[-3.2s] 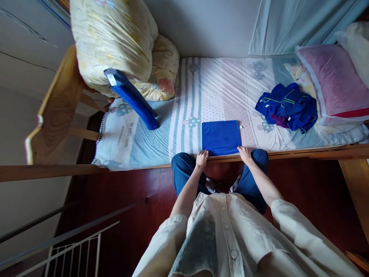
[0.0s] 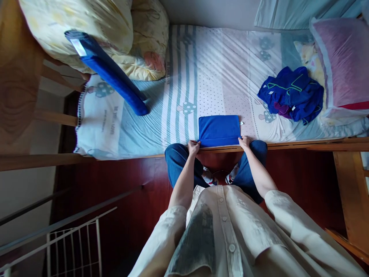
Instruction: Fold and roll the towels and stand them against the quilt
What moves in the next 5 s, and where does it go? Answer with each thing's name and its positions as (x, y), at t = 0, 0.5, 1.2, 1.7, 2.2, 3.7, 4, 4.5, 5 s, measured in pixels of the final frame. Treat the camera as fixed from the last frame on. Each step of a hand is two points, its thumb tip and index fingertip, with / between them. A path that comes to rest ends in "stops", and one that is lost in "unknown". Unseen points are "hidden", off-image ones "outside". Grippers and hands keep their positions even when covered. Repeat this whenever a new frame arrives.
left hand: (200, 141)/(196, 141) (199, 143)/(198, 139) (203, 146)/(206, 136) (202, 147)/(206, 139) (199, 146)/(202, 140) (199, 141)/(200, 142) (199, 140)/(199, 140) (201, 140)/(200, 137) (202, 145)/(208, 136)

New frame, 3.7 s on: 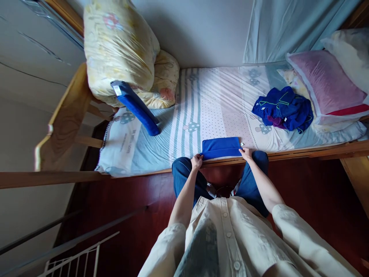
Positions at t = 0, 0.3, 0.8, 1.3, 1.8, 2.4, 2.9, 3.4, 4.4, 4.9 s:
plain blue towel: (221, 148) (221, 147) (221, 147) (221, 147) (220, 148) (220, 147) (220, 146) (220, 146) (218, 141) (211, 139)
left hand: (202, 155)/(202, 156) (202, 154)/(202, 154) (203, 154)/(203, 151) (205, 159)/(210, 150) (202, 158)/(206, 153) (203, 150)/(202, 149) (201, 146)/(201, 147) (204, 148)/(202, 147) (210, 136)/(207, 134) (206, 134)/(199, 124)
right hand: (239, 149)/(243, 152) (238, 149)/(241, 153) (238, 148)/(238, 145) (239, 153)/(233, 147) (239, 151)/(235, 147) (237, 145)/(238, 148) (238, 144)/(238, 146) (238, 145)/(239, 146) (216, 144)/(215, 127) (201, 135)/(206, 133)

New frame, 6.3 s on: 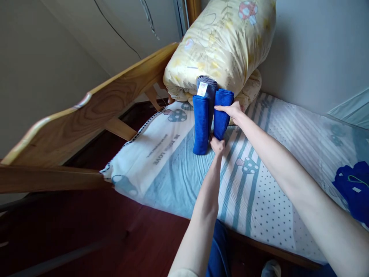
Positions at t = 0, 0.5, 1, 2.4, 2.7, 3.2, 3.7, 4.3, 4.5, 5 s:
blue towel with green trim: (362, 185) (362, 185) (362, 185) outside outside outside outside hidden hidden outside
left hand: (223, 138)/(214, 131) (222, 137)/(213, 131) (245, 174)/(235, 161) (265, 210)/(264, 196) (284, 239)/(280, 221) unknown
right hand: (213, 104)/(220, 100) (212, 106)/(221, 101) (226, 139)/(237, 127) outside unknown

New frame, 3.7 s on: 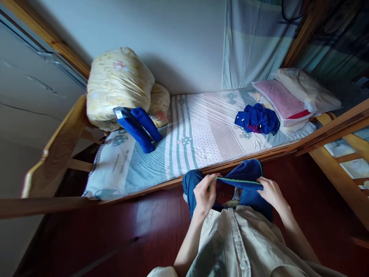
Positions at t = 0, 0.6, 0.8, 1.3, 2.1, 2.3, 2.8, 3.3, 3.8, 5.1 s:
blue towel with green trim: (242, 177) (251, 200) (256, 202) (232, 195) (180, 192) (194, 185) (204, 186) (213, 170) (213, 161) (199, 125)
left hand: (214, 178)/(219, 176) (242, 198)/(244, 184) (237, 195)/(242, 194) (212, 181)/(197, 200) (92, 178)/(79, 180) (73, 176)/(57, 186) (112, 172)/(96, 175) (127, 168)/(118, 168) (117, 174)/(111, 171) (147, 136)/(148, 136)
right hand: (257, 185)/(253, 184) (238, 196)/(237, 199) (239, 195)/(242, 192) (237, 190)/(237, 191) unknown

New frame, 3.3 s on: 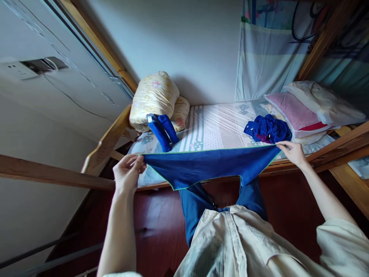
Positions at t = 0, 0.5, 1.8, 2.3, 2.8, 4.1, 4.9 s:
blue towel with green trim: (209, 166) (209, 158) (205, 127) (207, 140) (207, 141) (207, 135) (207, 135)
left hand: (146, 155)/(140, 156) (139, 158)/(136, 157) (166, 136)/(166, 137) (181, 164)/(184, 164) (180, 170)/(184, 170) (203, 159)/(201, 155) (202, 159)/(201, 155)
right hand: (276, 144)/(274, 145) (277, 140)/(276, 139) (250, 128)/(247, 129) (242, 153)/(239, 155) (244, 158)/(241, 158) (208, 155)/(204, 151) (236, 148)/(234, 145)

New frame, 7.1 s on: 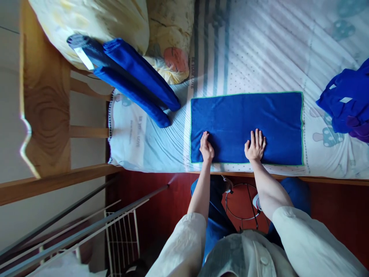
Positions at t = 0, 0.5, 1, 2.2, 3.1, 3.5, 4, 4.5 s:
left hand: (207, 141)/(208, 132) (199, 139)/(201, 130) (231, 130)/(231, 120) (230, 140)/(228, 129) stops
right hand: (248, 141)/(251, 130) (248, 141)/(250, 131) (248, 142)/(250, 131) (248, 142)/(250, 131) (276, 128)/(275, 117) (274, 120)/(277, 109) (249, 117)/(248, 106) (286, 100)/(292, 89)

